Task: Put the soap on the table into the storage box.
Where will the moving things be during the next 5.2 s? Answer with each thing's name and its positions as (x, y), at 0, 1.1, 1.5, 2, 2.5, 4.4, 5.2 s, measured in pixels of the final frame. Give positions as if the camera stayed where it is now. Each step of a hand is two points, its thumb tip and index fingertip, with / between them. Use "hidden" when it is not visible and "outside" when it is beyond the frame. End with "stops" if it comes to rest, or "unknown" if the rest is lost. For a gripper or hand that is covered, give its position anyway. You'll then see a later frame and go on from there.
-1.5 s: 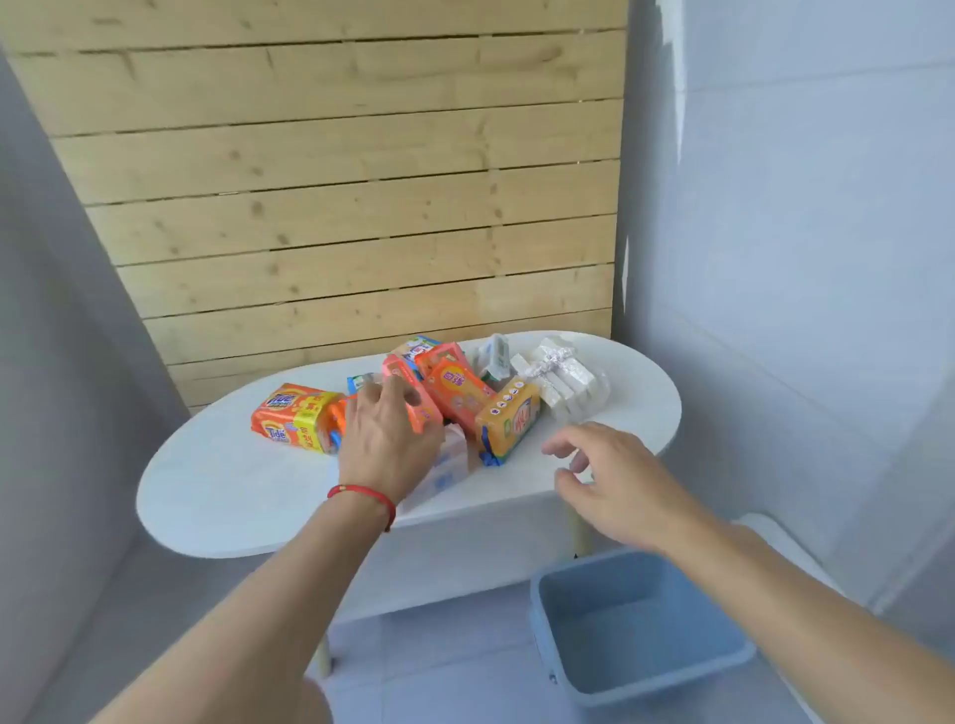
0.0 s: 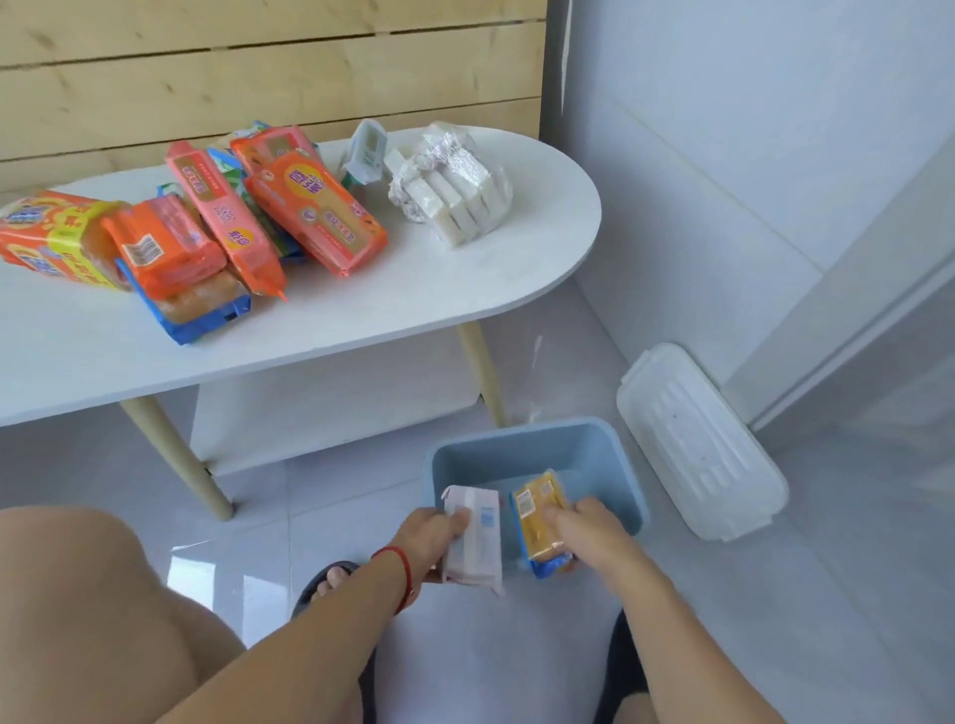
yellow soap bar in blue-edged wrapper: (542, 521) (464, 578) (460, 576) (460, 576) (460, 576) (460, 576) hidden
white wrapped soap bar: (473, 536) (412, 566) (520, 564) (507, 583) hidden (498, 603) (498, 603)
orange soap pack with barcode: (164, 245) (164, 245) (164, 245) (164, 245) (164, 245) (326, 370) (460, 549)
pink-orange wrapped soap bar: (225, 218) (225, 218) (225, 218) (225, 218) (225, 218) (558, 560) (550, 589)
left hand: (464, 515)/(465, 526) (402, 531)/(403, 548) (431, 548)/(418, 515) (427, 553)/(420, 518) (427, 554)/(415, 517) (357, 427)/(286, 389) (478, 594)/(451, 544)
right hand: (543, 510)/(553, 526) (485, 559)/(488, 570) (524, 560)/(522, 557) (521, 581)/(527, 567) (498, 590)/(472, 530) (557, 552)/(566, 557) (561, 605)/(565, 598)

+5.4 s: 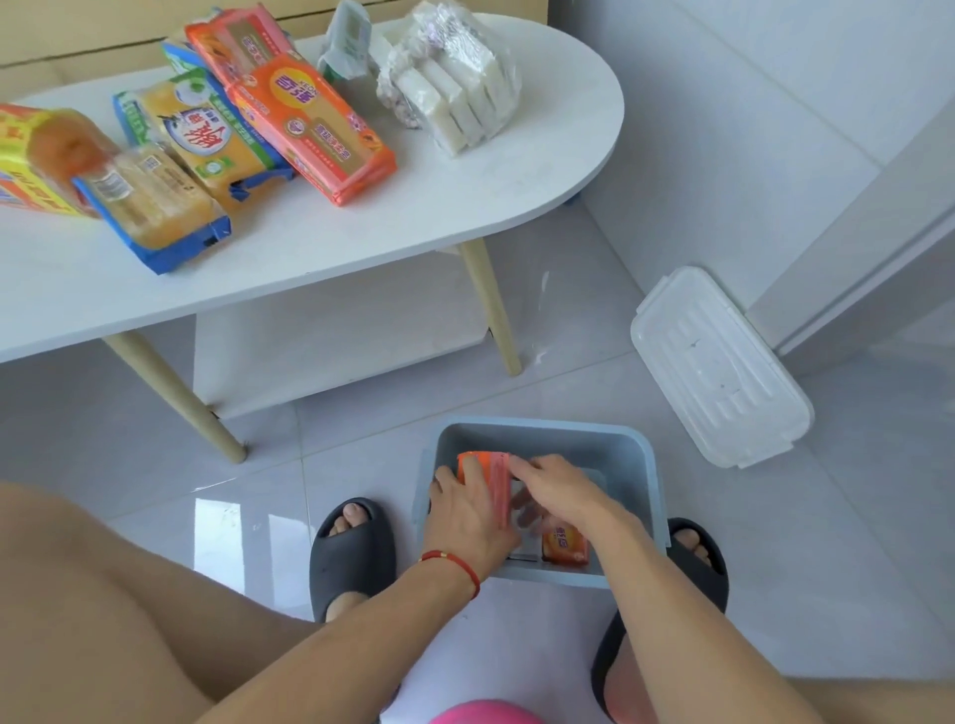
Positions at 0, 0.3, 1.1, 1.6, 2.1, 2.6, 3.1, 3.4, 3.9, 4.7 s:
orange soap pack with barcode: (486, 481) (484, 505) (469, 513) (453, 530) stops
orange wrapped soap bar: (319, 130) (319, 130) (319, 130) (319, 130) (297, 121) (378, 227) (575, 502) (574, 491) (566, 517) (558, 554)
yellow soap bar in blue-edged wrapper: (154, 206) (154, 206) (154, 206) (154, 206) (75, 182) (211, 267) (506, 520) (529, 504) (529, 512) (509, 533)
left hand: (523, 520)/(479, 477) (428, 483)/(427, 460) (424, 492)/(418, 473) (412, 444)/(407, 411) (224, 196)/(178, 183) (251, 291)/(160, 207) (537, 516)/(493, 450) (562, 528)/(518, 462) (530, 539)/(508, 464) (490, 515)/(507, 480)
right hand: (512, 465)/(514, 487) (491, 484)/(483, 491) (469, 500)/(468, 469) (464, 456)/(459, 468) (309, 186)/(330, 100) (379, 283)/(433, 221) (560, 525)/(580, 518) (547, 517)/(607, 485) (552, 510)/(565, 455) (536, 524)/(543, 482)

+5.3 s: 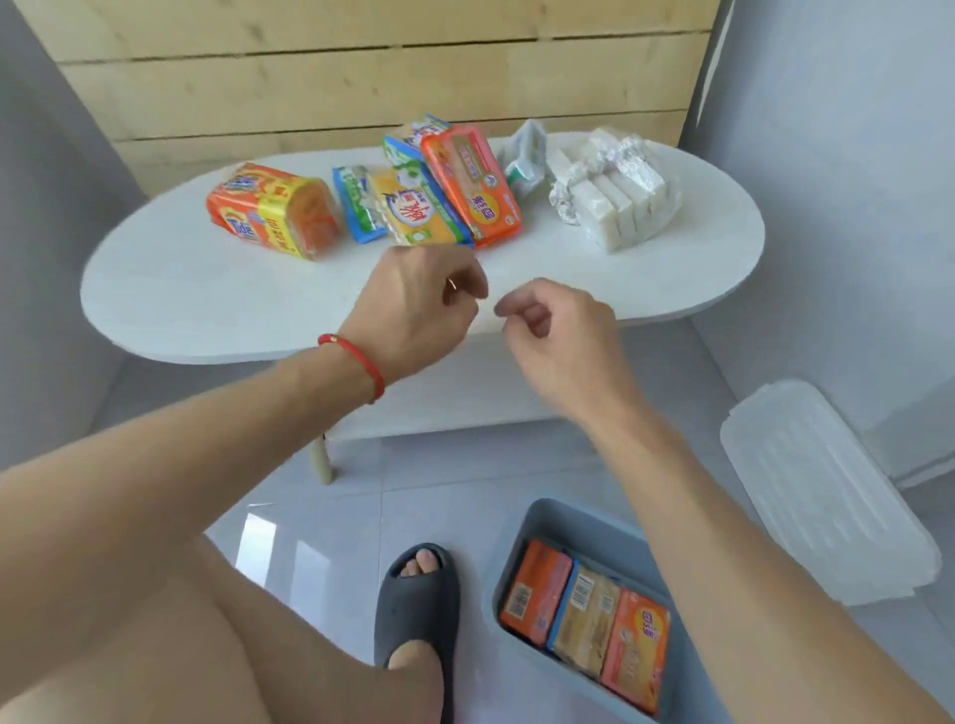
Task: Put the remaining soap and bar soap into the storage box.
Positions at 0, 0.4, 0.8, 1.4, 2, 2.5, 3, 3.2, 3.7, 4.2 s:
orange wrapped soap bar: (472, 184) (472, 177) (489, 256) (625, 521) (552, 542) (580, 552) (556, 547) stops
yellow soap pack with blue-green stripe: (415, 207) (420, 208) (415, 265) (512, 511) (517, 547) (519, 549) (631, 574) (669, 564) (634, 572) (660, 578)
left hand: (453, 296)/(479, 295) (432, 211)/(404, 219) (413, 277)/(412, 276) (510, 540)/(498, 498) (523, 574)/(508, 534) (523, 574)/(509, 533) (609, 597)/(597, 581) (536, 517)/(536, 494) (512, 545)/(509, 522) (516, 543)/(512, 522)
right hand: (517, 326)/(497, 317) (465, 202)/(497, 199) (465, 270)/(486, 275) (620, 547)/(634, 533) (613, 591)/(590, 549) (554, 589)/(549, 535) (620, 572)/(626, 555) (672, 587)/(677, 548) (670, 618)/(653, 567) (648, 618)/(637, 544)

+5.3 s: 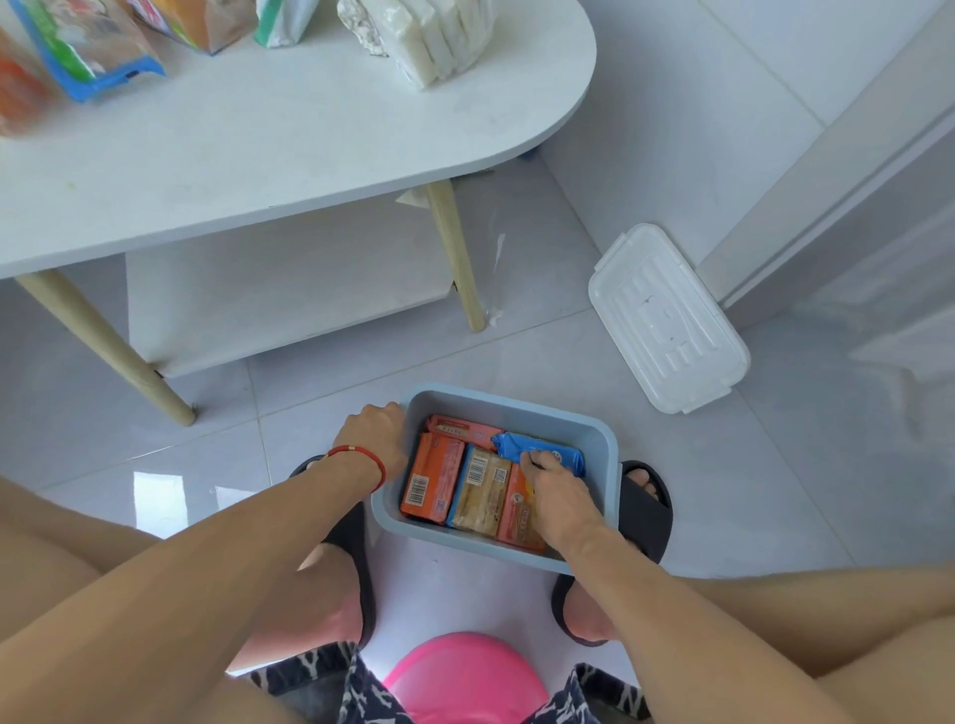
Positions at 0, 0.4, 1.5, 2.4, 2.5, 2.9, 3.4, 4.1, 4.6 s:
yellow soap pack with blue-green stripe: (539, 454) (539, 454) (507, 429) stops
white soap pack with green trim: (284, 19) (284, 19) (284, 19) (284, 19) outside (292, 16) (548, 409) (548, 445) (549, 465)
soap in clear blue-green wrapper: (87, 45) (87, 45) (87, 45) (186, 118) (205, 119) (171, 66) (174, 119) stops
left hand: (404, 440)/(396, 422) (406, 441)/(397, 424) (176, 82)/(174, 38) (184, 111)/(117, 89) (211, 122)/(130, 60) (218, 125)/(180, 79) (460, 383)/(469, 369) (421, 453)/(416, 442) (397, 399)/(410, 385)
right hand: (552, 500)/(526, 444) (521, 495)/(502, 437) (284, 93)/(241, 70) (241, 69)/(241, 16) (249, 10)/outside (287, 25)/(298, 26) (565, 434)/(566, 428) (535, 481)/(534, 458) (500, 454)/(489, 461)

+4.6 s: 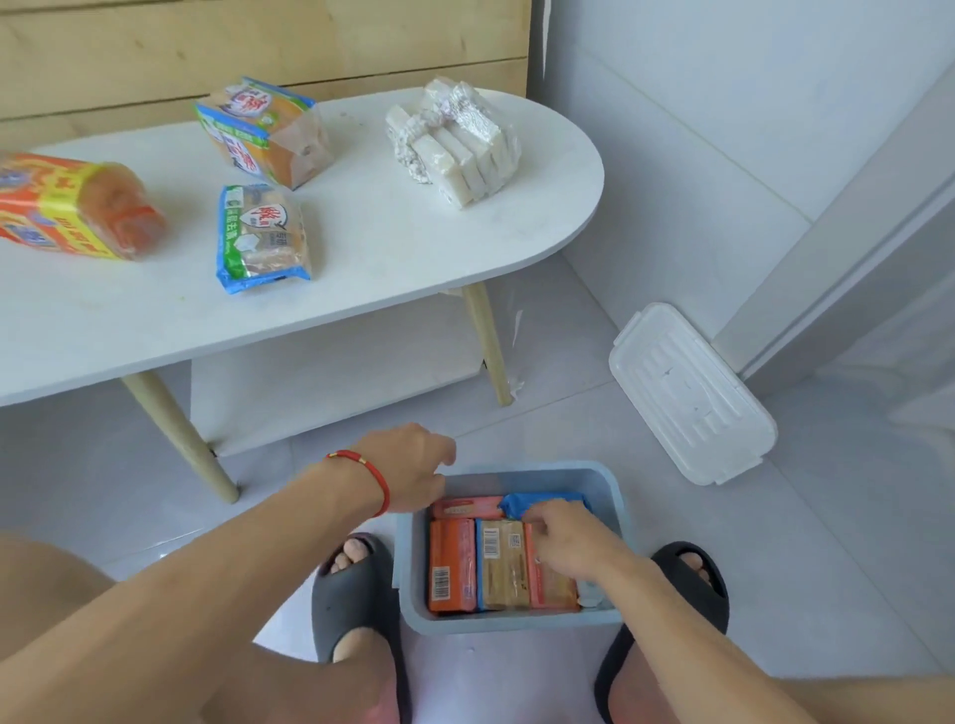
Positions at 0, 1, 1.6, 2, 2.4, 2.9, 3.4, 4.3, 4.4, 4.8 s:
orange Tide soap multipack: (75, 206) (75, 206) (67, 196) (129, 315) (411, 479) (459, 523) (448, 566) (448, 558) stops
blue-green yellow soap multipack: (264, 133) (264, 133) (280, 144) (337, 223) (478, 406) (515, 540) (503, 559) (490, 564) stops
soap in clear blue-green wrapper: (263, 236) (263, 236) (263, 236) (263, 236) (263, 236) (263, 236) (263, 236) (270, 238) (268, 235) (379, 332)
left hand: (440, 473)/(450, 460) (151, 184)/(116, 134) (79, 199)/(54, 189) (142, 281)/(10, 238) (423, 476)/(373, 429) (475, 540)/(422, 498) (449, 571)/(461, 508) (204, 237)/(216, 232) (217, 253)/(238, 269) (324, 354)/(300, 331)
right hand: (536, 528)/(526, 536) (278, 170)/(261, 130) (274, 169)/(312, 123) (333, 256)/(374, 184) (463, 431)/(492, 404) (482, 555)/(533, 524) (502, 544)/(516, 525) (291, 276)/(266, 219) (293, 258)/(273, 228) (382, 320)/(383, 288)

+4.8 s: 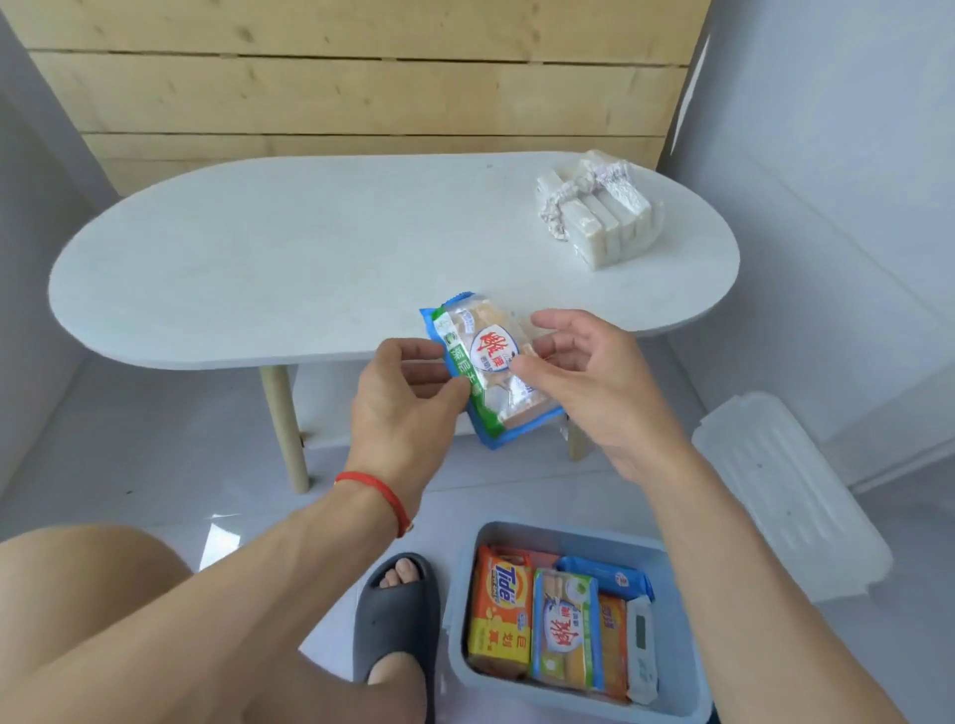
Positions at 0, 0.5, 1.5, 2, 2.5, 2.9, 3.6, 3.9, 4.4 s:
soap in clear blue-green wrapper: (491, 367) (539, 528) (521, 550) (522, 548) (539, 549) stops
clear bag of white soap bars: (598, 209) (598, 209) (598, 209) (598, 209) (598, 209) (581, 182) (673, 382) (651, 586) (628, 586)
left hand: (456, 382)/(438, 356) (495, 530)/(505, 512) (491, 584)/(519, 527) (491, 570)/(503, 549) (533, 253)/(548, 241) (515, 263)/(525, 237) (586, 401)/(604, 414) (544, 526)/(555, 518) (519, 566)/(527, 535)
right hand: (515, 362)/(522, 332) (563, 550)/(551, 520) (545, 605)/(523, 544) (560, 585)/(529, 551) (616, 248)/(621, 215) (563, 192)/(594, 173) (652, 386)/(720, 303) (628, 584)/(688, 525) (602, 605)/(670, 560)

